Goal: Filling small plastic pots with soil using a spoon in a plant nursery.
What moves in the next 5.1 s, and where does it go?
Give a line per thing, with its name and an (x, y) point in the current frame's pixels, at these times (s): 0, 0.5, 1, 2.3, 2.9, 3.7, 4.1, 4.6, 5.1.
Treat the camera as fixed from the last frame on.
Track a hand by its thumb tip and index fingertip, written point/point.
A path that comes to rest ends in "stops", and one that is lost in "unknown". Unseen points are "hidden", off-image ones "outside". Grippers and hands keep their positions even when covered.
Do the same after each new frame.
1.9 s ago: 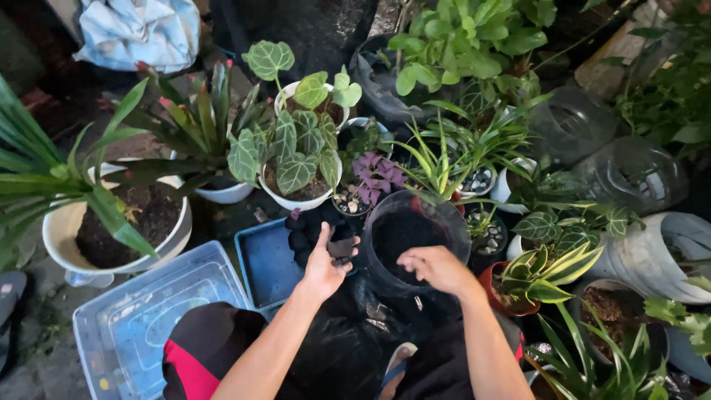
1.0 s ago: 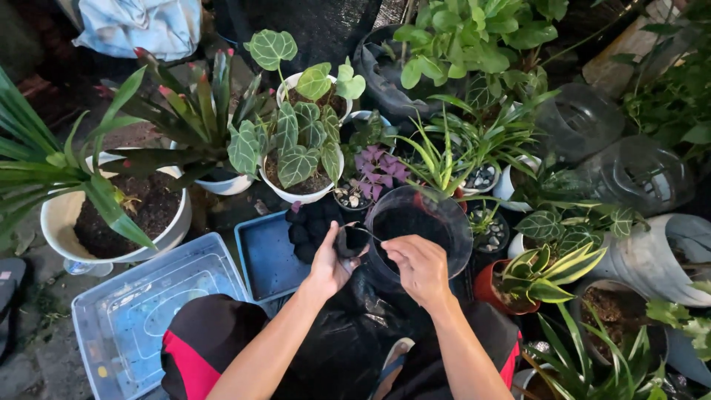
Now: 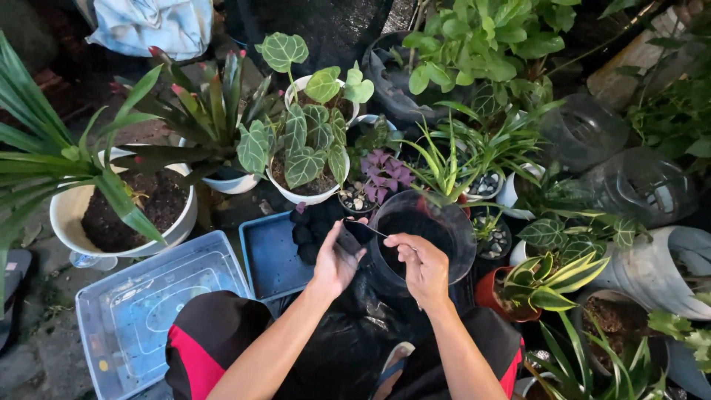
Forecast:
metal spoon with light blue handle: (374, 230) (426, 221) (392, 248) (390, 230) (370, 240) (426, 240) (415, 249) (422, 245) (423, 226)
left hand: (338, 220)/(350, 216) (326, 217)/(341, 218) (330, 224)/(344, 224) (339, 226)/(353, 225) (334, 223)/(345, 223) (333, 229)/(345, 230) (337, 229)/(351, 228) (341, 231)/(355, 231) (346, 230)/(358, 227)
right hand: (404, 242)/(391, 242) (448, 217)/(439, 214) (393, 242)/(389, 244) (417, 228)/(404, 227) (385, 249)/(379, 246) (426, 233)/(424, 235) (418, 246)/(415, 255) (439, 225)/(431, 235) (474, 208)/(452, 215)

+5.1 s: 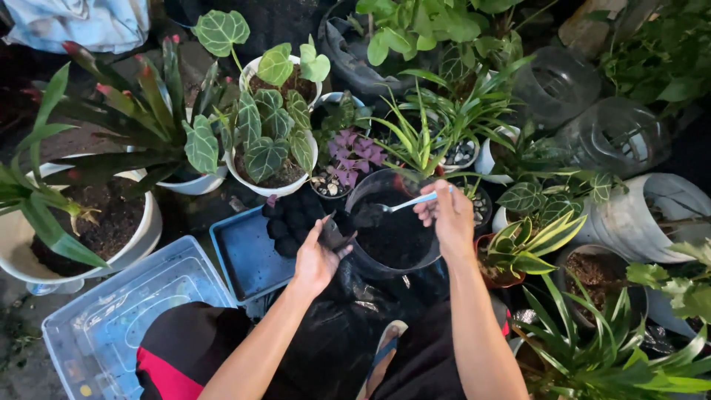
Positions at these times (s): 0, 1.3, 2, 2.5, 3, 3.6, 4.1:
metal spoon with light blue handle: (397, 207) (344, 227) (354, 228) (360, 220) (358, 222) (369, 217) (371, 215)
right hand: (446, 182)/(425, 191) (360, 231)/(353, 231) (379, 227)/(367, 230) (399, 214)/(382, 214) (398, 208)/(381, 214) (413, 201)/(393, 209) (415, 199)/(395, 205)

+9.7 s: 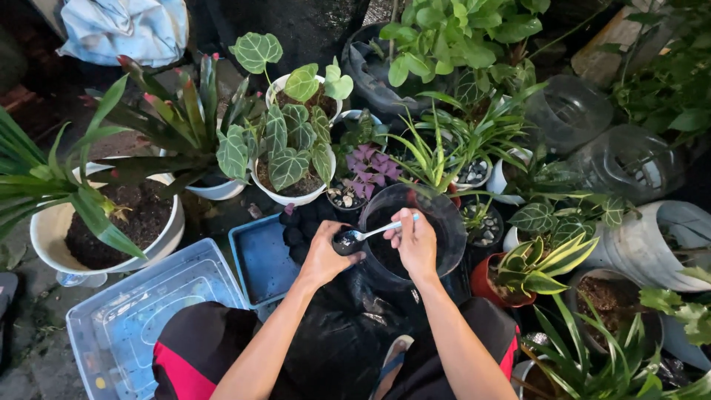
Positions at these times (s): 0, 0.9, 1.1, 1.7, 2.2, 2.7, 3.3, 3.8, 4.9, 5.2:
metal spoon with light blue handle: (377, 231) (380, 228) (379, 228) (377, 231) (415, 212) (404, 247) (412, 230) (398, 220) (374, 232) (394, 217)
right hand: (407, 210)/(393, 220) (414, 209)/(399, 219) (412, 209)/(397, 219) (407, 210)/(392, 220) (460, 200)/(440, 201) (402, 238)/(401, 243) (433, 212)/(422, 220) (444, 204)/(424, 210) (397, 237)/(388, 236) (441, 223)/(425, 221)

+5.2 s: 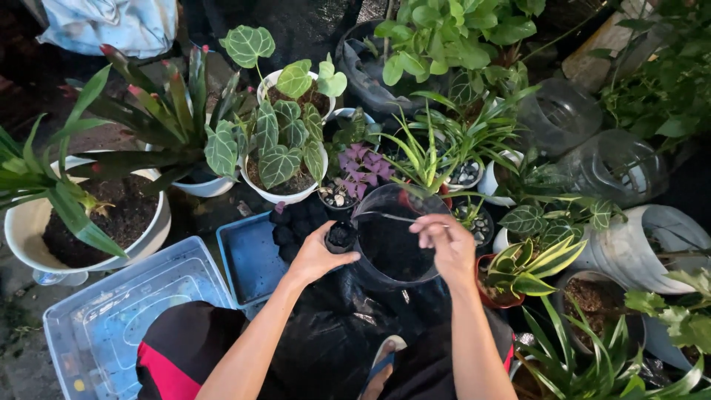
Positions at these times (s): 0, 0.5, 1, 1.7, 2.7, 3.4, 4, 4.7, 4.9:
metal spoon with light blue handle: (391, 217) (388, 224) (385, 231) (379, 234) (379, 235) (379, 230) (372, 235) stops
right hand: (438, 224)/(421, 221) (385, 252)/(381, 251) (423, 225)/(408, 229) (414, 224)/(401, 230) (419, 217)/(403, 226) (421, 220)/(404, 226) (409, 221)/(393, 229) stops

